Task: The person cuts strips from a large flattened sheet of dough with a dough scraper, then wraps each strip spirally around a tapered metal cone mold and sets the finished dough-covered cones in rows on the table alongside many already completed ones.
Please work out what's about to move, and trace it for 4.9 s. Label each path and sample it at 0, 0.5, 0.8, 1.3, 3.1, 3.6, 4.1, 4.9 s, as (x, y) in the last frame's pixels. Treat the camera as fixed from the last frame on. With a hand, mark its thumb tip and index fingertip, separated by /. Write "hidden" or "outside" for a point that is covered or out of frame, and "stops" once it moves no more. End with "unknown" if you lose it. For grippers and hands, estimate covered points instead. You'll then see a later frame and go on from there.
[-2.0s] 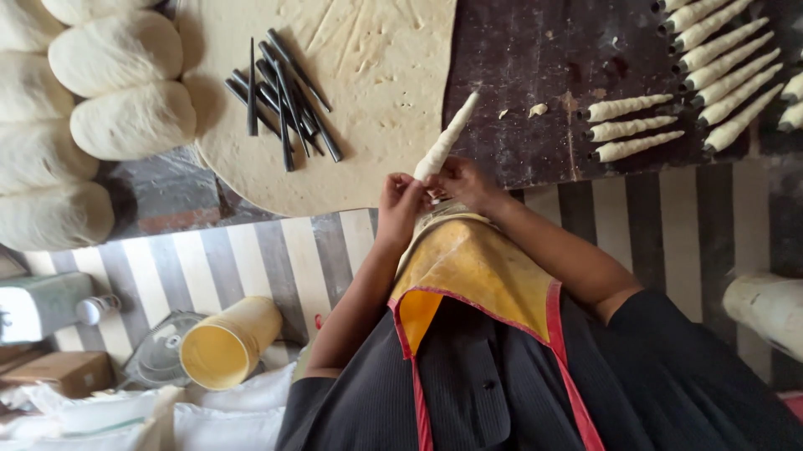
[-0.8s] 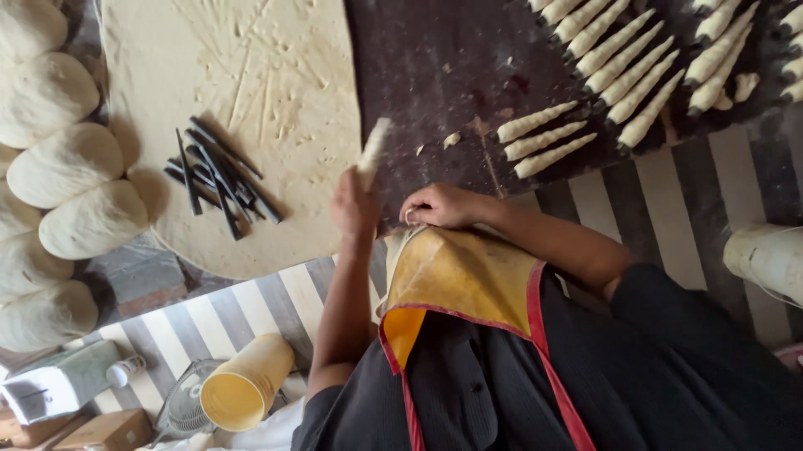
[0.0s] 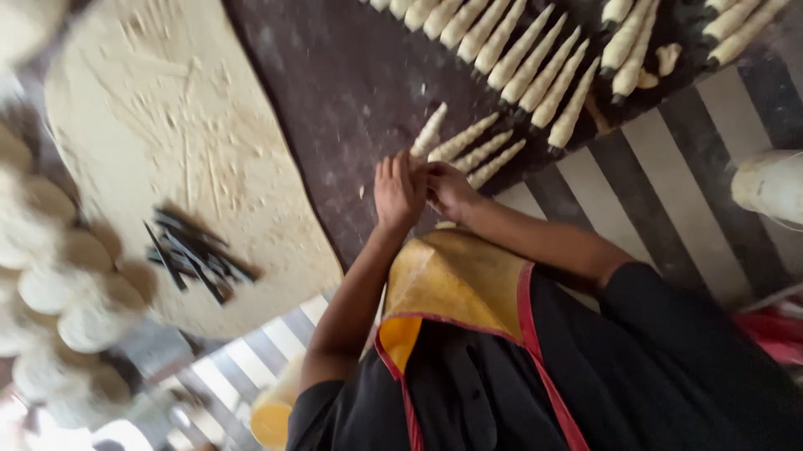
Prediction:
dough-wrapped cone: (427, 133) (461, 116) (439, 63) stops
dough scraper with wooden handle: (157, 351) (157, 351) (157, 351) (157, 351) outside (223, 66) (249, 125) (314, 281)
left hand: (419, 173)/(404, 147) (442, 144)/(437, 121) (350, 181)/(337, 167) (240, 304)/(229, 302) outside (238, 100)/(208, 61) (262, 170)/(226, 127) (323, 318)/(296, 287)
right hand: (419, 178)/(414, 173) (485, 158)/(481, 151) (425, 164)/(420, 162) (328, 248)/(324, 248) outside outside (269, 132)/(248, 101) (326, 246)/(306, 226)

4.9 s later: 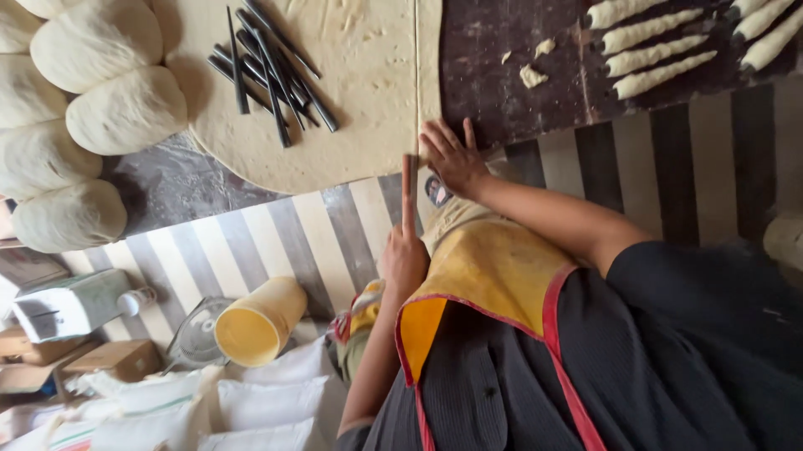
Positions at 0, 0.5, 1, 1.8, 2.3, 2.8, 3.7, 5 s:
dough scraper with wooden handle: (409, 194) (419, 210) (405, 229) (428, 187) (430, 185) (412, 185) (410, 175) (408, 191)
thin dough trimming: hidden hidden hidden hidden hidden hidden (412, 201) (404, 235)
left hand: (413, 235)/(402, 192) (425, 244)/(412, 216) (398, 246)/(394, 238) (395, 199)/(399, 195) (398, 198)/(401, 195) (396, 201)/(398, 193) (377, 180)/(384, 177) (387, 194)/(389, 192)
right hand: (429, 163)/(421, 133) (439, 160)/(439, 171) (439, 163)/(434, 172) (441, 173)/(438, 181) (429, 189)/(431, 187) (408, 201)/(409, 197) (418, 225)/(415, 221) (412, 248)/(414, 244)

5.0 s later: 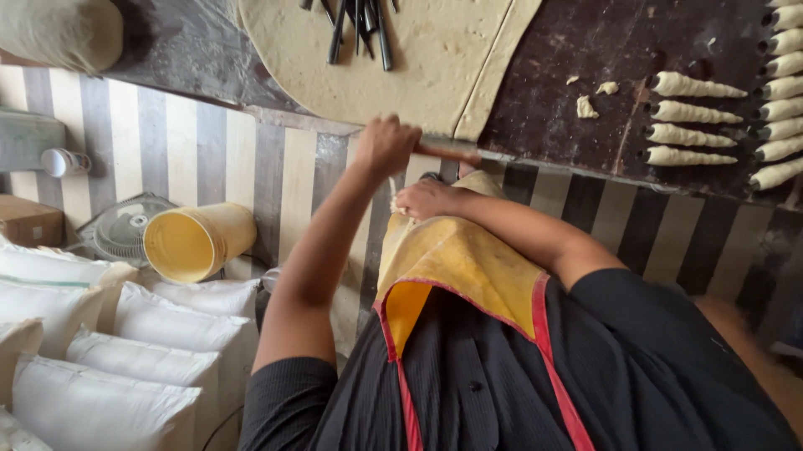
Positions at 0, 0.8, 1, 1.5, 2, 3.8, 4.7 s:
dough scraper with wooden handle: (437, 149) (381, 141) (368, 148) (393, 211) (394, 187) outside (526, 76)
thin dough trimming: (395, 197) (447, 188) (465, 185) (561, 169) (617, 103) (724, 77) (724, 77)
left hand: (407, 145)/(410, 145) (350, 141)/(358, 140) (342, 144)/(349, 144) (380, 219)/(381, 212) (383, 201)/(383, 193) outside (501, 129)/(521, 68)
right hand: (399, 212)/(402, 210) (451, 198)/(461, 196) (468, 196)/(477, 196) (557, 180)/(565, 175) (639, 111)/(627, 108) unknown

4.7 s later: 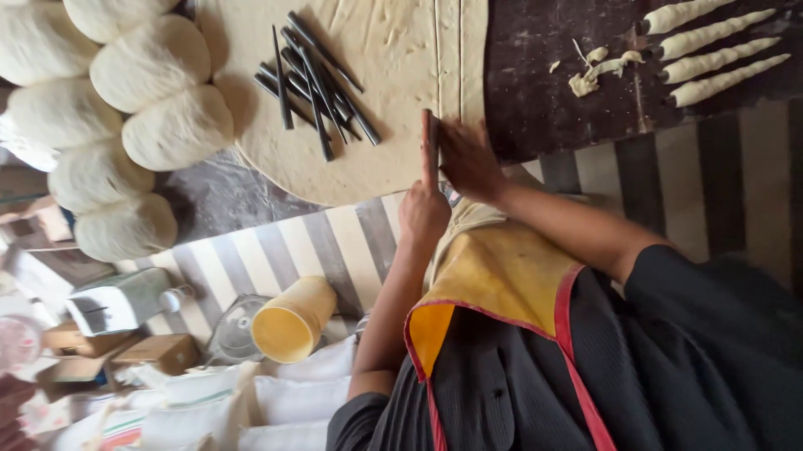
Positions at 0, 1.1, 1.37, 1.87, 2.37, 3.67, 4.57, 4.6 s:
dough scraper with wooden handle: (430, 150) (371, 152) (366, 48) outside outside (402, 203) (356, 192) (354, 184)
left hand: (434, 197)/(421, 148) (384, 191)/(339, 162) (377, 91)/(317, 50) outside outside (407, 245)/(390, 200) (363, 224)/(324, 197) (363, 217)/(323, 189)
right hand: (442, 163)/(435, 125) (438, 160)/(439, 151) (445, 67)/(444, 59) outside outside (417, 151)/(412, 121) (427, 161)/(426, 154) (429, 157)/(428, 150)

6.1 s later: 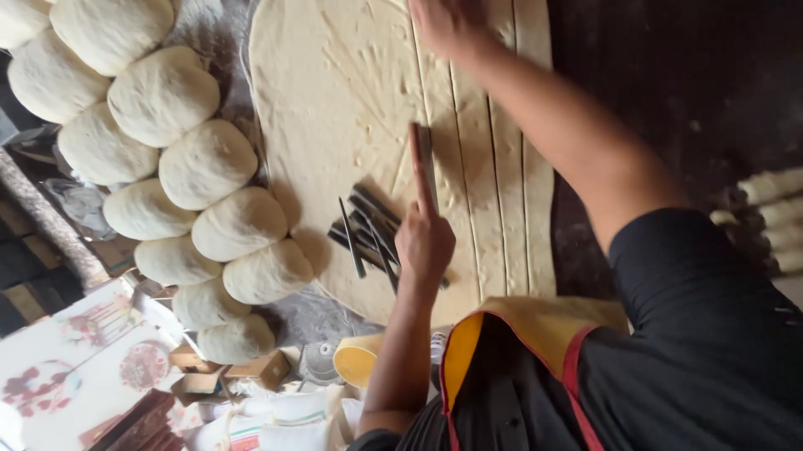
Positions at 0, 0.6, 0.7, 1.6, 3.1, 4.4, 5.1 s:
dough scraper with wooden handle: (423, 169) (418, 294) (420, 301) (409, 369) (258, 335) stops
tapered metal cone mold: hidden hidden hidden hidden (344, 290) (402, 315) (402, 332)
long dough strip: (537, 157) (537, 157) (537, 157) (537, 157) (493, 106) (464, 245) (450, 250)
left hand: (432, 216)/(409, 165) (424, 332)/(410, 284) (427, 342)/(411, 298) (405, 394)/(384, 361) (362, 309)/(355, 297) (391, 340)/(401, 323) (395, 356)/(396, 339)

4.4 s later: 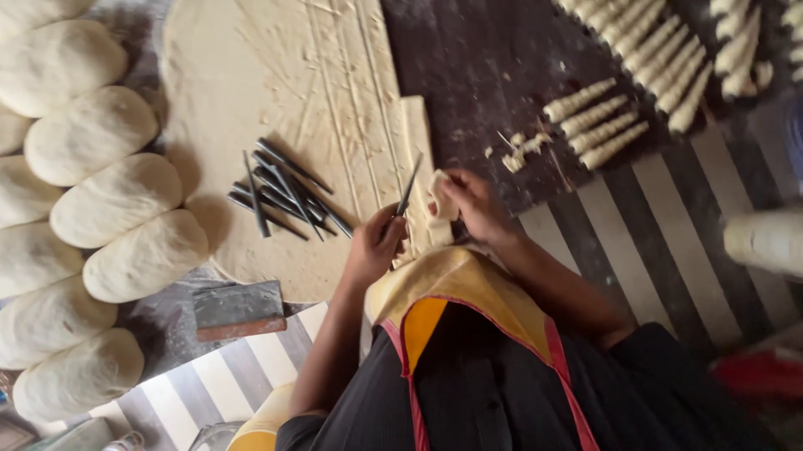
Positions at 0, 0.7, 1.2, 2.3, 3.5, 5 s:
tapered metal cone mold: (405, 194) (407, 215) (413, 221) (424, 199) (432, 192) (447, 185)
long dough strip: (433, 194) (423, 202) (424, 197) (417, 186) (434, 188) (447, 171)
left hand: (400, 217)/(404, 207) (407, 226)/(404, 215) (406, 232)/(418, 227) (404, 222)/(404, 219) (387, 206)/(393, 207) (398, 212)/(401, 212)
right hand: (445, 182)/(435, 181) (436, 188)/(428, 183) (439, 179)/(426, 171) (430, 191)/(420, 182) (427, 199)/(421, 183) (427, 208)/(418, 191)

